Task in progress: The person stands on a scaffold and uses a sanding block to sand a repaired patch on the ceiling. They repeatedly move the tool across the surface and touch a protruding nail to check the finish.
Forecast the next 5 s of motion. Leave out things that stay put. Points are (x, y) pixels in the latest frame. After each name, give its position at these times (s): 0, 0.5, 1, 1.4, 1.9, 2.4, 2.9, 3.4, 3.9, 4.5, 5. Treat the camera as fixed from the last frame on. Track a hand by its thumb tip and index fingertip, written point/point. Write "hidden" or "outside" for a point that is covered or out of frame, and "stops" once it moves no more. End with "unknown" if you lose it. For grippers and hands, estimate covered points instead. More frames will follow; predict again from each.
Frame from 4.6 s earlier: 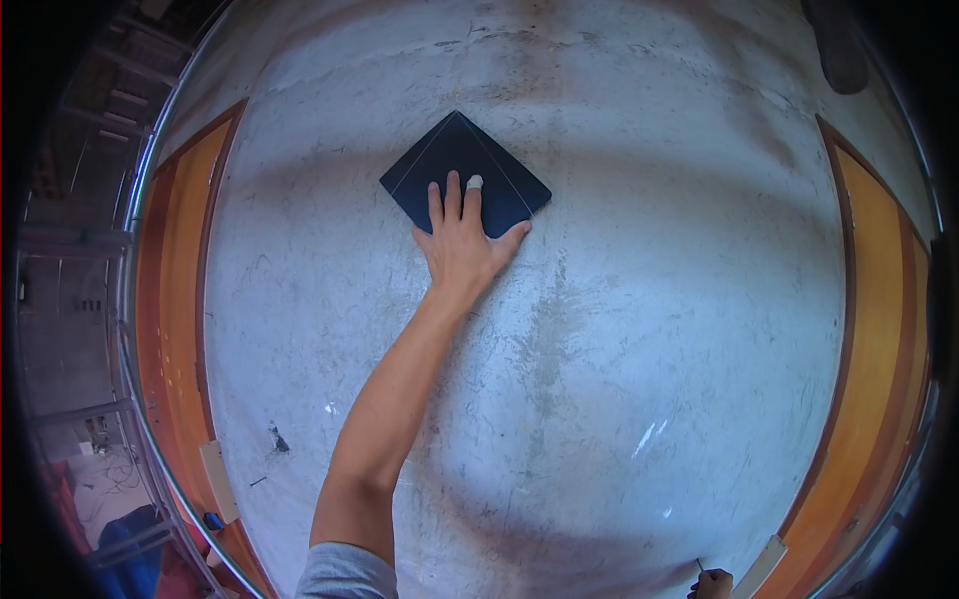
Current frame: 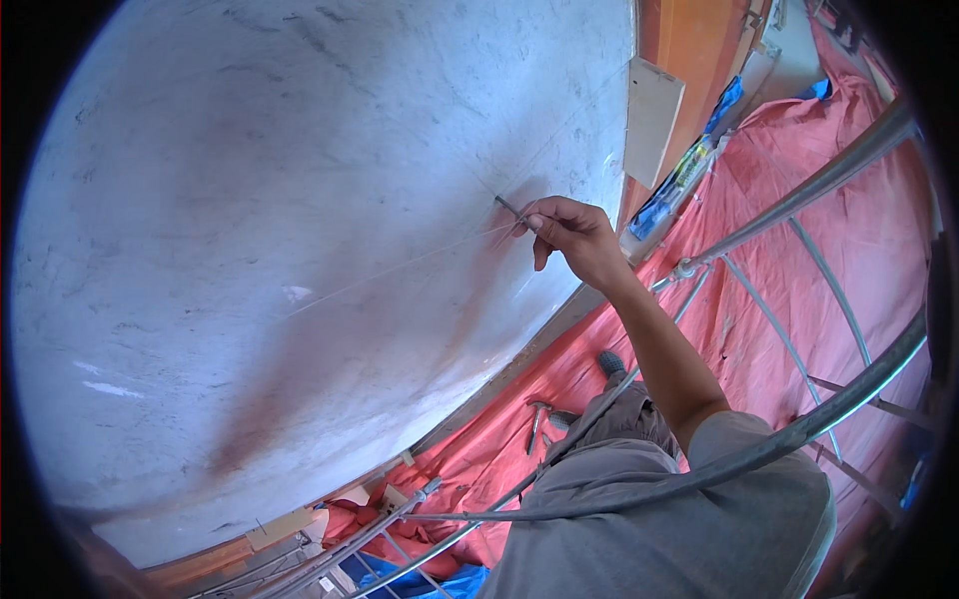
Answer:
right hand: (532, 218)/(521, 221) (525, 221)/(515, 224) (522, 233)/(512, 229) (519, 231)/(510, 230) (523, 229)/(511, 224) (523, 225)/(513, 229) (528, 222)/(523, 228) (532, 201)/(533, 220) (544, 206)/(536, 224) (567, 298)/(579, 304) unknown

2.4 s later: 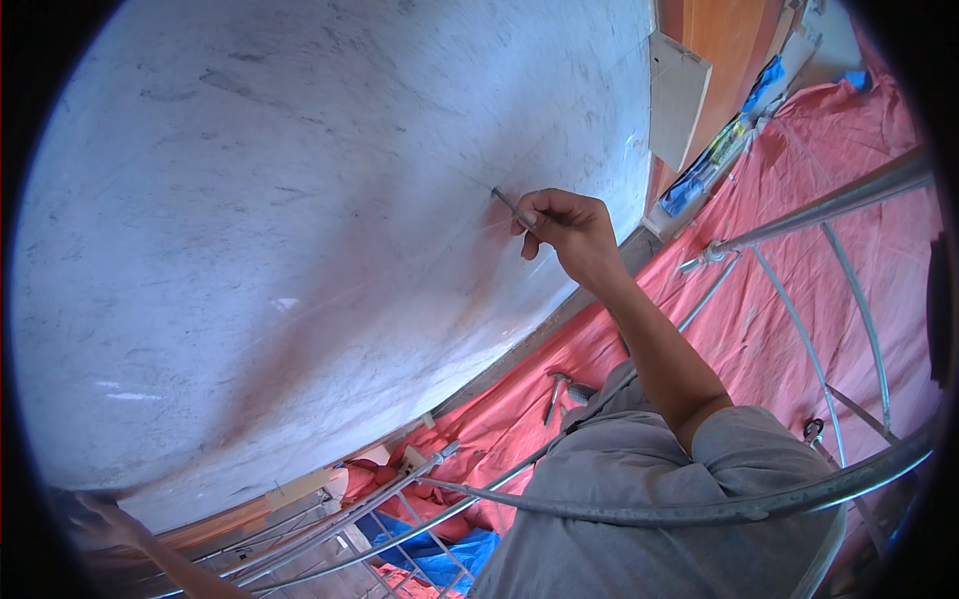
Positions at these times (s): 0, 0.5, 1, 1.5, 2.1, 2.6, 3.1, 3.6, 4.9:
right hand: (525, 214)/(515, 218) (532, 209)/(529, 214) (540, 185)/(542, 204) (551, 192)/(545, 209) (583, 279)/(596, 284) unknown

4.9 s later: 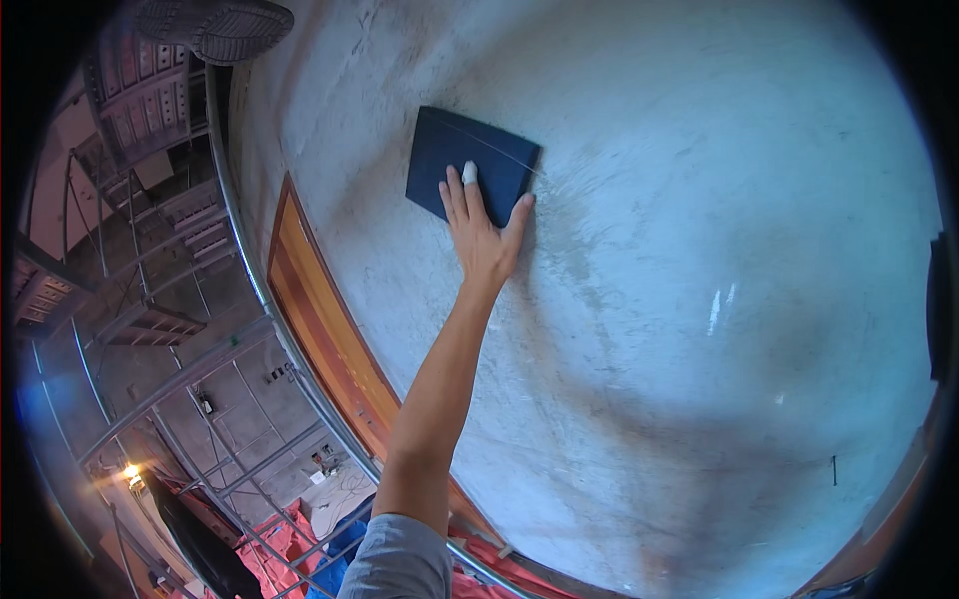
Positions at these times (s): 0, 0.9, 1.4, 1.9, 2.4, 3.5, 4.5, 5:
dark blue square block: (470, 163) (465, 158) (453, 144) (442, 130) (476, 179) (458, 116) outside outside

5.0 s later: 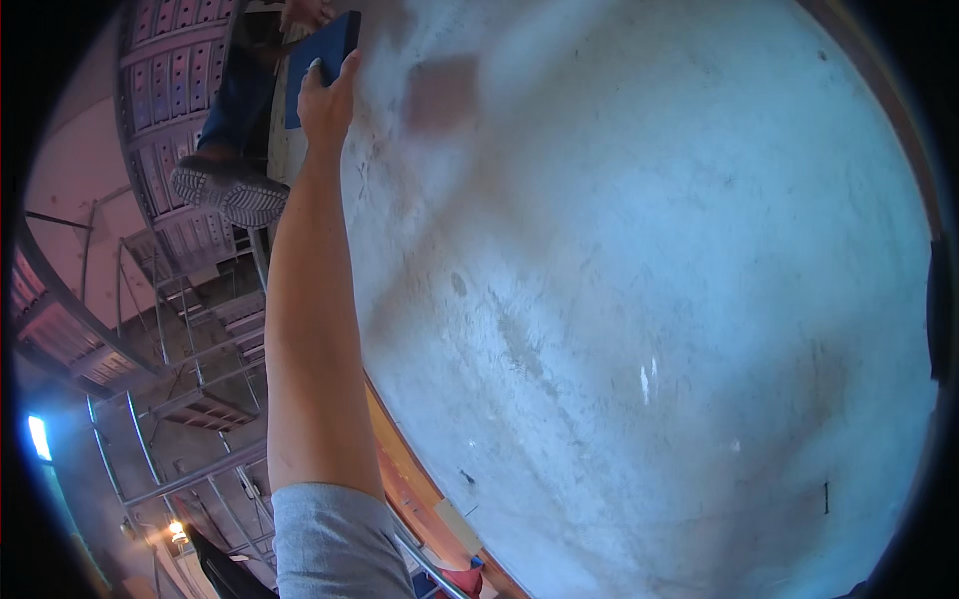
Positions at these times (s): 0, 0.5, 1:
dark blue square block: (321, 64) (319, 40) hidden
left hand: (355, 54)/(313, 64) (342, 34)/(310, 45) (330, 108)/(316, 96)

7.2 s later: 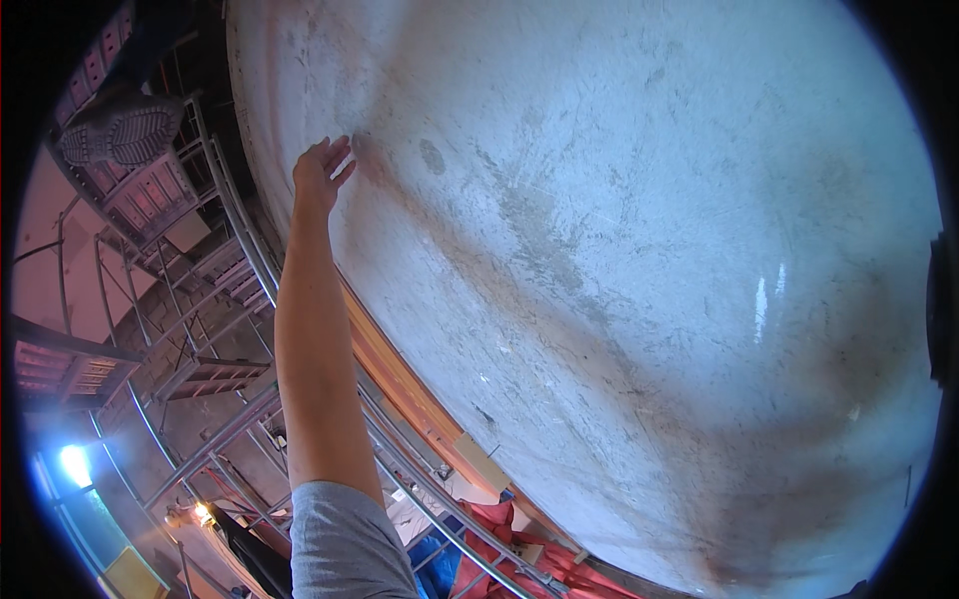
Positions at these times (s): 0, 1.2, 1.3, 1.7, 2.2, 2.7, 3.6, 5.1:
left hand: (326, 139)/(327, 139) outside outside (577, 598)/outside outside (538, 598)/(524, 595) (573, 592)/(560, 593) (454, 547)/(461, 544)

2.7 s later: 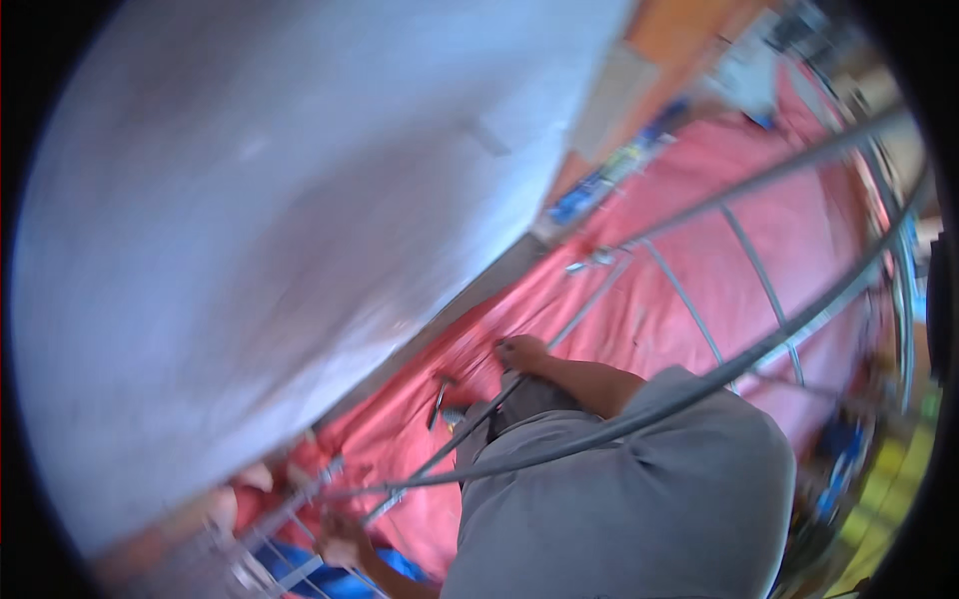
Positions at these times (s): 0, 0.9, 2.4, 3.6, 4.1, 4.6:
left hand: (331, 518)/(326, 528) (328, 489)/(327, 500) (273, 566)/(270, 559) (186, 482)/(181, 480) stops
right hand: (498, 352)/(503, 351) (508, 340)/(512, 342) (491, 372)/(485, 365) (364, 497)/(365, 490) (218, 494)/(215, 486) (181, 487)/(178, 480)

